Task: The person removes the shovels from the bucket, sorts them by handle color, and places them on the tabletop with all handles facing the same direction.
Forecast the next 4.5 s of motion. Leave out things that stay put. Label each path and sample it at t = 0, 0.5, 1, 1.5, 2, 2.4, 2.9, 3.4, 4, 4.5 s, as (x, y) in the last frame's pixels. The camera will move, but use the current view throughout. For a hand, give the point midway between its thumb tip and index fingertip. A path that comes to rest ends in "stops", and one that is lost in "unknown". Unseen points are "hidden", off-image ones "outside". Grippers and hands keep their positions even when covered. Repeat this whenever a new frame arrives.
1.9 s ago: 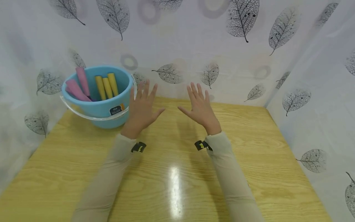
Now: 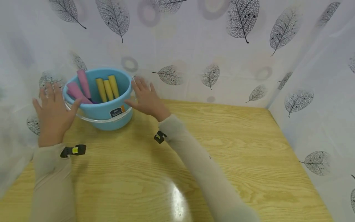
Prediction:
light blue plastic bucket: (101, 101) (101, 101) (104, 101) (110, 102) (110, 102) (110, 102) (115, 104) (122, 105) (122, 110) (122, 113)
left hand: (66, 90) (69, 92) (75, 95) (84, 97) (70, 87) (79, 83) (85, 85) (91, 90) (92, 97) (94, 97)

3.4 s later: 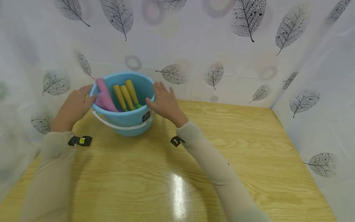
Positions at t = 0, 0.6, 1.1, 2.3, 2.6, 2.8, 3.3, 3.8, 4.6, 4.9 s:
light blue plastic bucket: (125, 104) (125, 109) (126, 112) (127, 111) (127, 111) (128, 111) (130, 109) (132, 107) (135, 108) (136, 108)
left hand: (94, 89) (95, 96) (97, 96) (103, 84) (91, 89) (96, 96) (99, 89) (106, 81) (104, 94) (106, 94)

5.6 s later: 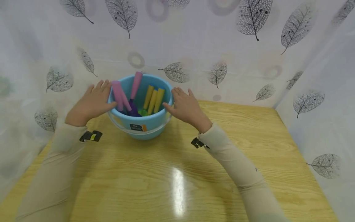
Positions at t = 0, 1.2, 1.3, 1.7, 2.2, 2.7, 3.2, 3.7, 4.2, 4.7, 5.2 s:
purple shovel with pink handle: (120, 104) (120, 104) (120, 104) (120, 104) (123, 103) (129, 108) (129, 107) (133, 107) (132, 106) (131, 101) (130, 103)
right hand: (167, 96) (127, 88) (123, 90) (120, 92) (126, 89) (132, 93) (130, 99) (135, 102) (136, 101) (137, 96) (137, 94)

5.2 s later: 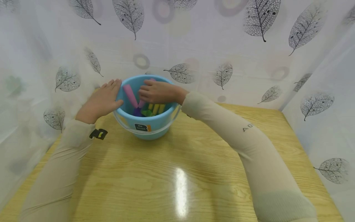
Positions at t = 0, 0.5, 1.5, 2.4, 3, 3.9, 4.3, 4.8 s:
purple shovel with pink handle: (140, 108) (140, 106) (143, 100) (147, 94) (153, 86) (171, 69) (183, 68) (197, 73)
right hand: (143, 96) (147, 90) (159, 85) (165, 88) (171, 84) (189, 76) (199, 78) (211, 84)

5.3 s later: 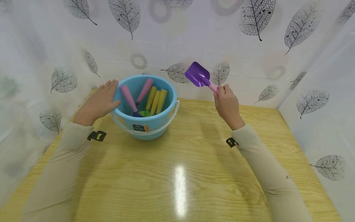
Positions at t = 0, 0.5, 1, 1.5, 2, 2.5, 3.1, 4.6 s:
purple shovel with pink handle: (204, 80) (208, 88) (208, 93) (207, 97) (205, 101) (206, 103) (205, 107) (199, 109)
right hand: (217, 91) (219, 97) (219, 101) (217, 105) (215, 108) (215, 110) (214, 112) (202, 113)

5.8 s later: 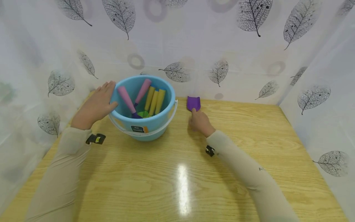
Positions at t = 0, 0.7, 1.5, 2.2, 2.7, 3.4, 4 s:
right hand: (193, 117) (193, 118) (194, 118) (191, 115) (195, 107) (186, 90) (164, 85)

